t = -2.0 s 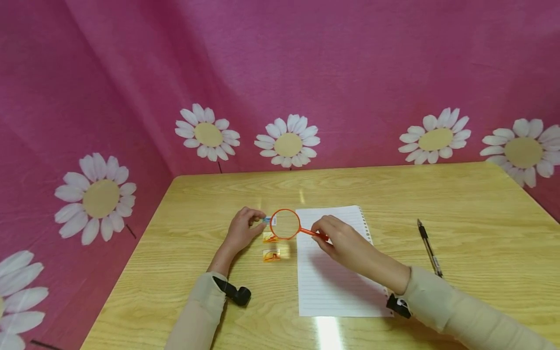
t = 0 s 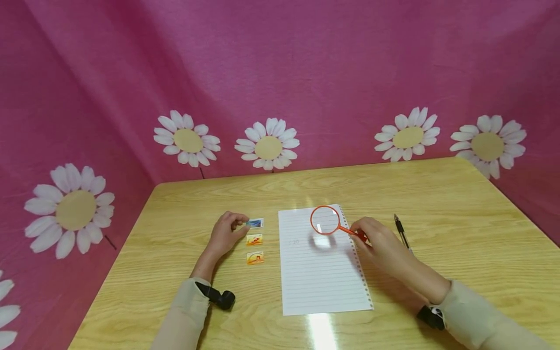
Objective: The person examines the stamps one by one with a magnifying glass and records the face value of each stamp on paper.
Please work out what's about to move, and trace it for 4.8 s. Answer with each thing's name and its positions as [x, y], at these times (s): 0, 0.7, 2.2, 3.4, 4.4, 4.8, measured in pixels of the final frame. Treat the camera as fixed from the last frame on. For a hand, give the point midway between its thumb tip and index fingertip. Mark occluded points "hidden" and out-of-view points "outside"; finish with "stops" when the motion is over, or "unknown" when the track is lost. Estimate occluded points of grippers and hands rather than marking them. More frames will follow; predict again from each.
orange magnifying glass: [331, 224] [355, 223] [377, 229] [376, 236] stops
right hand: [352, 232] [376, 233] [392, 239] [385, 256] [385, 246] [389, 239]

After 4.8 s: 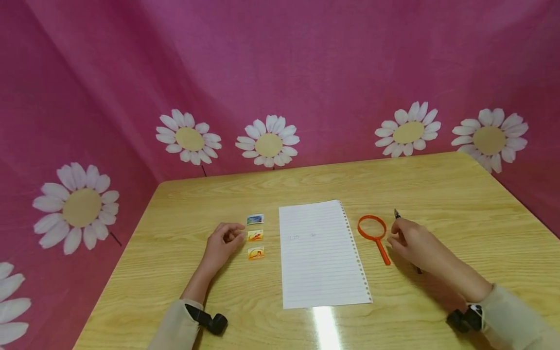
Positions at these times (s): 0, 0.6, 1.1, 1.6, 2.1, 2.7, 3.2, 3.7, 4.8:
black pen: [407, 241] [407, 241] [407, 241] [408, 243] [409, 243] [409, 243] [413, 240] [408, 237] [422, 197]
left hand: [250, 228] [254, 248] [274, 265] [294, 280] [295, 285] stops
right hand: [389, 234] [393, 220] [394, 217] [392, 217] [391, 216] [392, 213] [395, 215] [398, 216] [390, 202]

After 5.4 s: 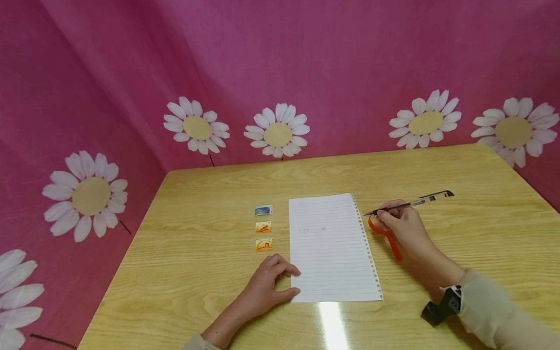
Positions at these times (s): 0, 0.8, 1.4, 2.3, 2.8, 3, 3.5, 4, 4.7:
black pen: [409, 203] [373, 211] [370, 213] [375, 213] stops
right hand: [377, 209] [350, 218] [349, 221] [352, 219] stops

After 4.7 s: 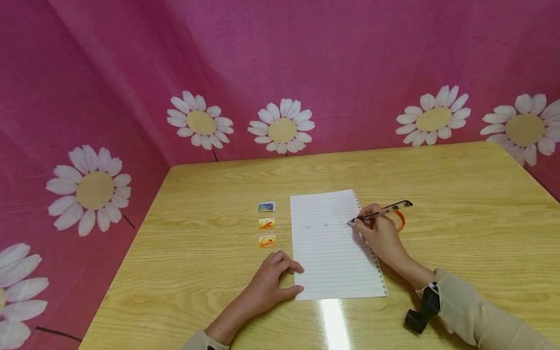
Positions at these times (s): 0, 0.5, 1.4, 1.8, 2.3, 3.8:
black pen: [380, 212] [383, 213] [388, 215] [401, 214] [428, 211] [453, 224]
right hand: [358, 217] [359, 217] [360, 217] [370, 214] [390, 211] [434, 206]

